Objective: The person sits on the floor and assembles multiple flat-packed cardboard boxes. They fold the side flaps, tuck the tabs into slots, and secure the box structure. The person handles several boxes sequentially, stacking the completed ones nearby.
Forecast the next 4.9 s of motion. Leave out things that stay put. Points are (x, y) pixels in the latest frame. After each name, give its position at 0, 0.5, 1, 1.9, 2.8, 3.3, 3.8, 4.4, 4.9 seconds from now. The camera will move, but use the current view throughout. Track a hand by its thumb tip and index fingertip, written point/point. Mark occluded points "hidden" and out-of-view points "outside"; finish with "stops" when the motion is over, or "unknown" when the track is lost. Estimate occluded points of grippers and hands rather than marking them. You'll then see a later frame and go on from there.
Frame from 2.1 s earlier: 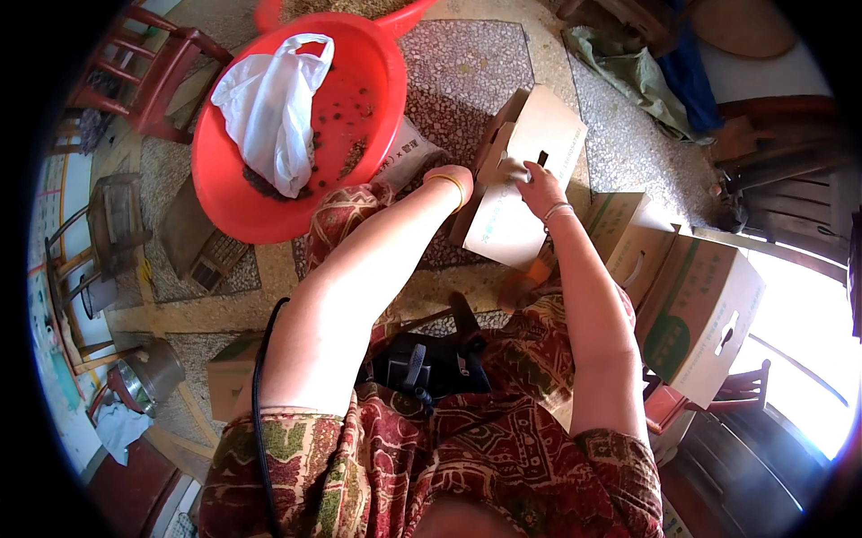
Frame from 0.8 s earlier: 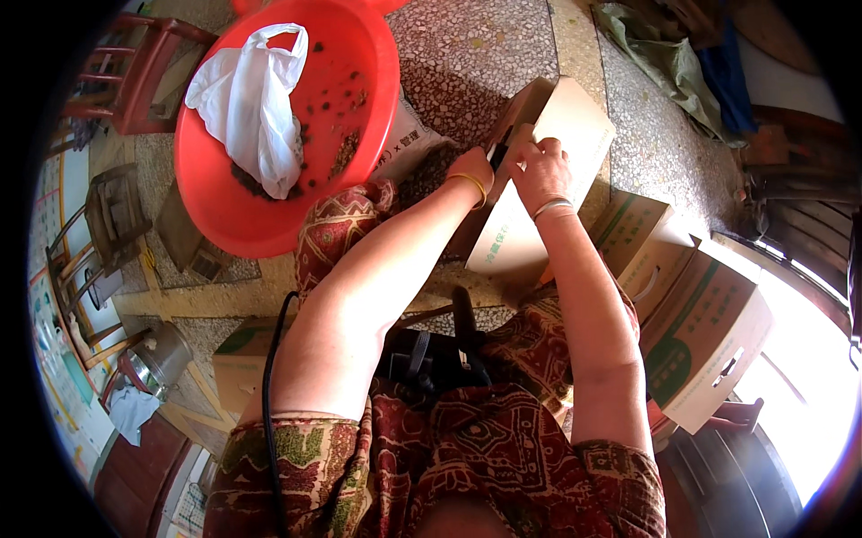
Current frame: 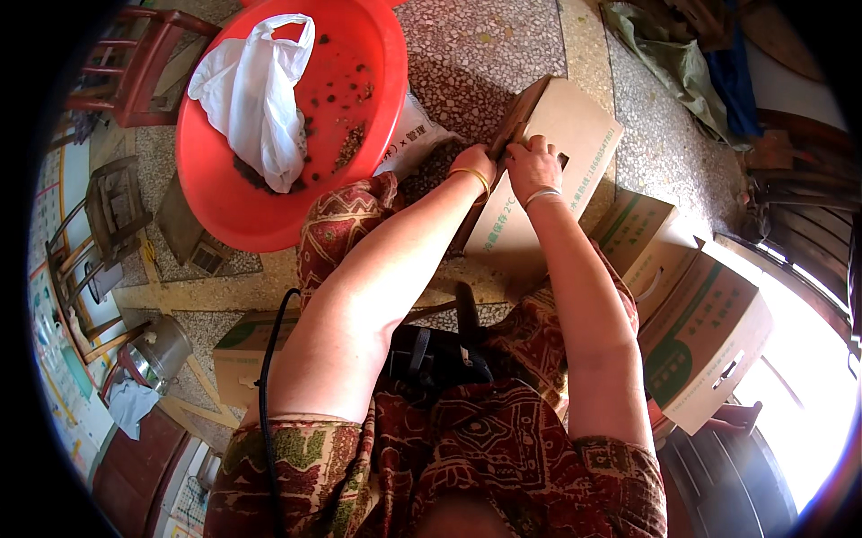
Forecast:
brown cardboard box with green print and white handle: (539, 178) (539, 176) (545, 179) (545, 179) (549, 183) (547, 180) (553, 183) (542, 203) (535, 204)
left hand: (491, 160)/(487, 153) (494, 167)/(488, 157) (499, 166)/(491, 159) (511, 179)/(505, 146) (500, 183)/(496, 146) (509, 190)/(501, 143) (509, 175)/(500, 136) (542, 178)/(547, 150) (553, 175)/(547, 151)
right hand: (511, 162)/(511, 150) (514, 192)/(516, 163) (521, 178)/(522, 157) (522, 180)/(518, 156) (551, 181)/(545, 168) (540, 179)/(540, 188) (543, 168)/(538, 186) (529, 193)/(524, 196) (530, 218)/(543, 217)

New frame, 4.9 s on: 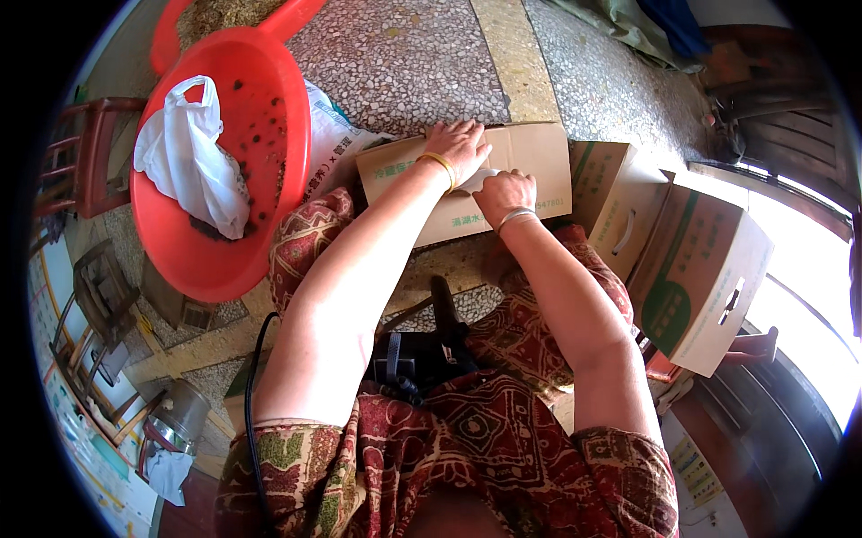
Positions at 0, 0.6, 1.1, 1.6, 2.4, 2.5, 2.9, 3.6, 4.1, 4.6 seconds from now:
brown cardboard box with green print and white handle: (466, 182) (461, 184) (481, 179) (630, 173) (648, 236) (645, 238) (652, 266) (680, 335) stops
left hand: (487, 146)/(478, 124) (464, 155)/(460, 128) (444, 129)/(438, 96) (417, 170)/(421, 136) (421, 198)/(420, 168) (402, 198)/(401, 169) (304, 211)/(309, 181) (166, 331)/(160, 309) (213, 336)/(207, 327) (275, 369)/(268, 364)
right hand: (477, 196)/(491, 192) (476, 152)/(467, 122) (493, 138)/(498, 115) (666, 157)/(675, 150) (692, 243)/(694, 240) (690, 244)/(692, 240) (668, 238)/(694, 235) (565, 249)/(569, 230) (452, 275)/(447, 264) (444, 262)/(442, 251)

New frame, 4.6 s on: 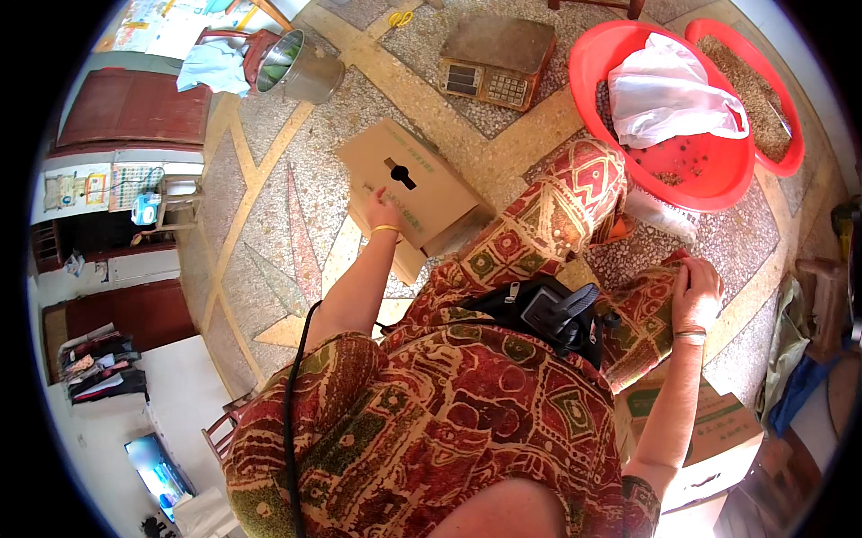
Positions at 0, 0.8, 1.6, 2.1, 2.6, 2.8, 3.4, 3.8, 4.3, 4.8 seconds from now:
brown cardboard box with green print and white handle: (411, 192) (390, 203) (353, 167) (346, 147) (310, 117) (349, 53) (778, 128) (748, 269) (721, 219) (765, 253)
left hand: (387, 199)/(383, 190) (410, 245)/(433, 260) (346, 197)/(356, 196) (347, 151)/(349, 145) (337, 111)/(338, 115) (360, 68)/(364, 71) (657, 81)/(649, 66) (662, 203)/(672, 191) (624, 230)/(629, 217) (628, 232)/(637, 206)
right hand: (688, 268)/(689, 262) (677, 245)/(680, 245) (688, 264)/(687, 262) (684, 263)/(689, 261) (690, 274)/(691, 273) (698, 287)/(699, 285) (704, 333)/(704, 334) (705, 334)/(706, 332) (716, 321)/(731, 314) (682, 326)/(753, 301)

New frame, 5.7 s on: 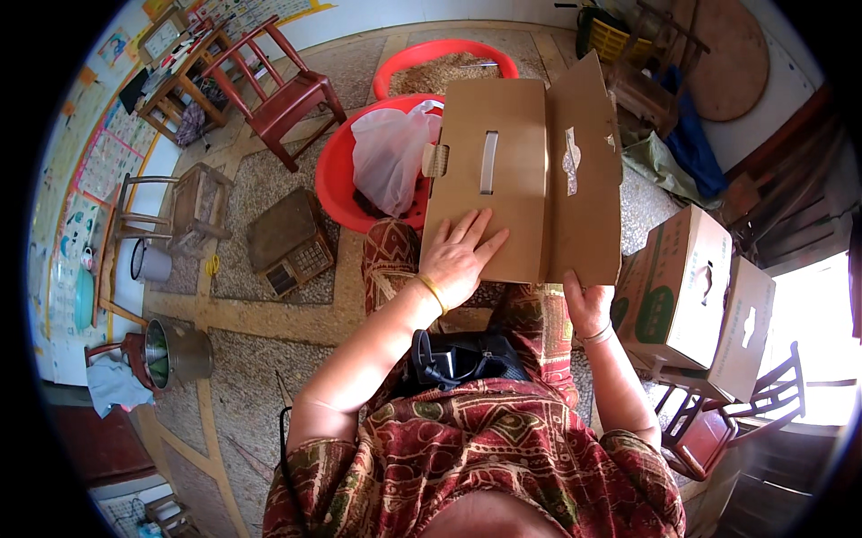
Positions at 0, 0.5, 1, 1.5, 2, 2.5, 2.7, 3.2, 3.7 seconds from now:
brown cardboard box with green print and white handle: (512, 178) (515, 185) (498, 189) (486, 181) (487, 185) (490, 189) (496, 192) (501, 202) (493, 210)
left hand: (474, 267)/(504, 228) (472, 265)/(497, 236) (475, 270)/(494, 245) (471, 265)/(491, 244) (443, 203)/(427, 175) (447, 207)/(434, 175) (452, 218)/(431, 180) (470, 216)/(448, 185) (458, 195)/(454, 189)
right hand: (571, 272)/(576, 253) (580, 274)/(579, 257) (549, 279)/(557, 242) (506, 287)/(505, 230) (486, 263)/(475, 231) (502, 173)/(510, 164) (520, 176)/(523, 170) (493, 180)/(483, 161) (492, 179)/(470, 172)

